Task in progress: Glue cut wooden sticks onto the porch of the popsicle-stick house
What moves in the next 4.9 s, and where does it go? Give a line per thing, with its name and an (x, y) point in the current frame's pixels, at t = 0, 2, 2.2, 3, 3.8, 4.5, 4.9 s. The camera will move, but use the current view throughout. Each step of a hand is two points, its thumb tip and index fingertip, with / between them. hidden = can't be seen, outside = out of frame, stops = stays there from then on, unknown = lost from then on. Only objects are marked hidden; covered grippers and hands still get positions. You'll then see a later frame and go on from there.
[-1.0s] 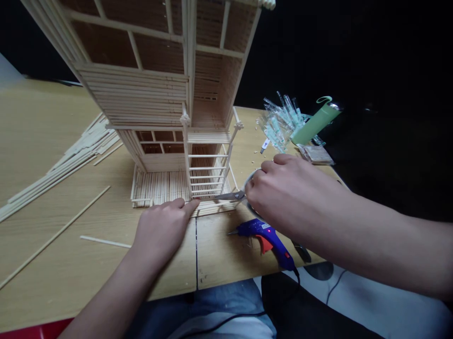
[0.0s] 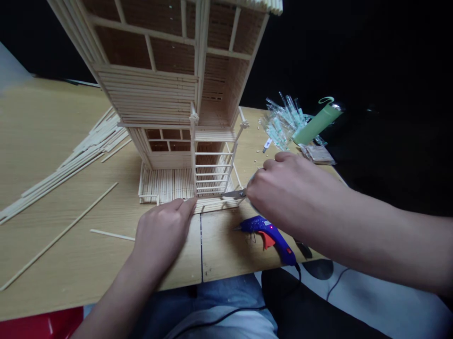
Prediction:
white-handled scissors: hidden (240, 191) (259, 186) (277, 200) (274, 196) (275, 202) (267, 195)
left hand: (189, 210)/(193, 203) (197, 215)/(195, 201) (196, 218)/(196, 205) (197, 218)/(199, 219) (191, 219)/(197, 222) stops

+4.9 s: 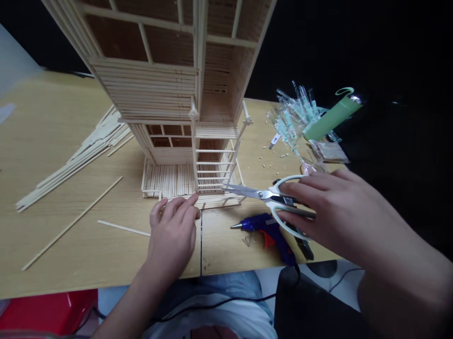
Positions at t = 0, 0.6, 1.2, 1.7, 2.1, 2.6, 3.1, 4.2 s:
white-handled scissors: (269, 196) (234, 191) (231, 192) (292, 185) (197, 289) (271, 178) (255, 165) (257, 171)
short wooden stick: (125, 228) (125, 228) (125, 228) (125, 228) (125, 228) (125, 228) (125, 228) (112, 235)
left hand: (191, 218)/(199, 219) (192, 218)/(198, 220) (193, 220)/(200, 221) (155, 251)/(157, 260) (151, 294)/(135, 327) (154, 310)/outside (130, 289)/(142, 290) (114, 253)/(128, 242)
right hand: (279, 208)/(283, 200) (259, 191)/(260, 202) (253, 192)/(252, 207) (299, 208)/(301, 195) (203, 324)/(206, 308) (264, 199)/(266, 193) (258, 172)/(266, 166) outside/(128, 289)

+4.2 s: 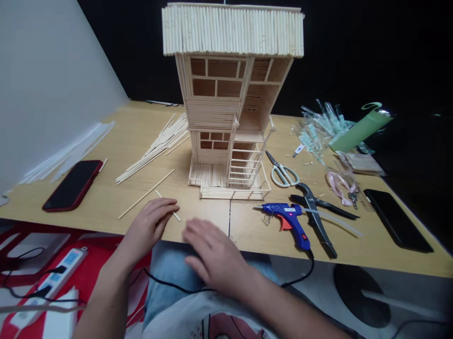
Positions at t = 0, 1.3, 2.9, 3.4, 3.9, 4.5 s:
short wooden stick: (168, 205) (138, 216) (91, 223) (88, 233) (86, 240) (73, 246)
long wooden stick: (147, 194) (147, 194) (147, 194) (147, 194) (147, 194) (130, 192)
left hand: (171, 214)/(179, 210) (146, 240)/(144, 236) (36, 245)/(59, 244) unknown
right hand: (180, 271)/(180, 239) (147, 248)/(148, 224) (110, 316)/(113, 326) (135, 241)/(140, 221) (117, 291)/(119, 277) (88, 300)/(101, 254)

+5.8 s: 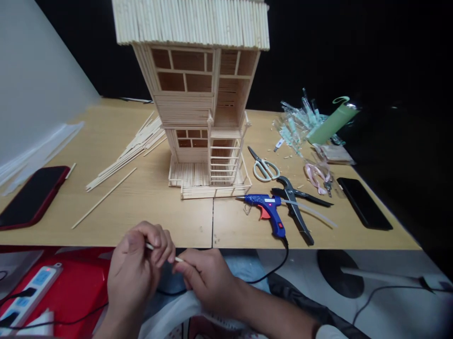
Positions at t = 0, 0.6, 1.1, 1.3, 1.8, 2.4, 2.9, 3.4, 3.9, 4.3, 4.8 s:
short wooden stick: (163, 253) (169, 220) (179, 217) (186, 221) (196, 215) (183, 184) (180, 185) (181, 184) (181, 183) (180, 180) (183, 179)
left hand: (139, 227)/(158, 247) (176, 222)/(178, 222) (186, 218)/(187, 218) (194, 228)/(196, 228) (196, 226)/(202, 222) (173, 218)/(174, 217) (171, 209)/(173, 206) (178, 189)/(182, 187) (183, 191)/(185, 191) stops
right hand: (175, 267)/(185, 286) (205, 234)/(203, 245) (203, 238)/(198, 237) (198, 239)/(194, 240) (195, 218)/(190, 223) (182, 179)/(181, 182) (179, 178)/(179, 183) (179, 179)/(179, 185) (184, 179)/(181, 175) (249, 192)/(245, 185) (259, 207)/(255, 201)

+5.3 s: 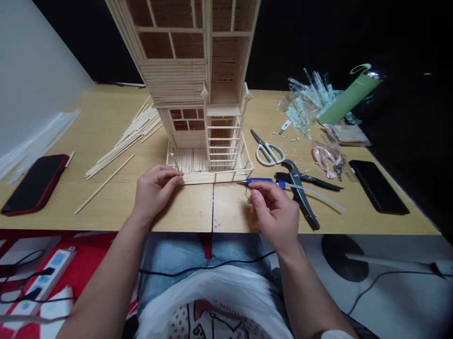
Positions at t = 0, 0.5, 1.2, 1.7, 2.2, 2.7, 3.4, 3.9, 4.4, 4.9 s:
short wooden stick: (175, 165) (175, 165) (175, 166) (176, 167) (158, 168) (190, 182) (204, 203) (185, 166) stops
left hand: (180, 176)/(182, 178) (181, 177)/(182, 178) (182, 178)/(181, 179) (180, 178)/(182, 180) (172, 179)/(175, 178) (201, 194)/(202, 195) (206, 214)/(207, 230) (156, 202)/(163, 213) (167, 188)/(171, 190) (177, 178)/(180, 177)
right hand: (254, 193)/(249, 187) (253, 194)/(249, 188) (252, 195)/(248, 190) (259, 194)/(255, 188) (288, 185)/(287, 178) (290, 193)/(282, 190) (206, 195)/(197, 196) (181, 174)/(177, 173) stops

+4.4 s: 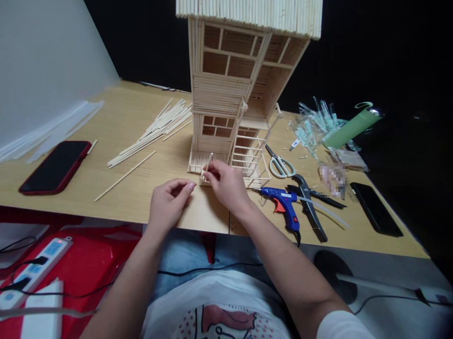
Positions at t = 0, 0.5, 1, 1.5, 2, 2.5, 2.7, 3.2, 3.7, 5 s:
short wooden stick: (208, 166) (207, 166) (204, 166) (205, 164) (227, 165) (269, 192) (273, 191) (275, 195) (284, 191) (339, 181)
black cutting pliers: (306, 198) (306, 198) (306, 198) (306, 198) (306, 198) (306, 198) (308, 194) (307, 196) (324, 203) (322, 197)
left hand: (195, 185)/(194, 187) (202, 177)/(203, 176) (201, 180)/(201, 179) (202, 178)/(202, 180) (222, 182)/(217, 181) (258, 195)/(250, 194) (262, 193)/(253, 191) (264, 198)/(255, 196) (273, 195)/(263, 194) (320, 186)/(312, 188)
right hand: (205, 174)/(202, 173) (205, 173)/(203, 174) (204, 173)/(201, 174) (205, 172)/(203, 173) (225, 174)/(225, 178) (322, 183)/(317, 181) (317, 195)/(318, 190) (301, 200)/(321, 187) (324, 220)/(335, 193) (316, 213)/(310, 220)

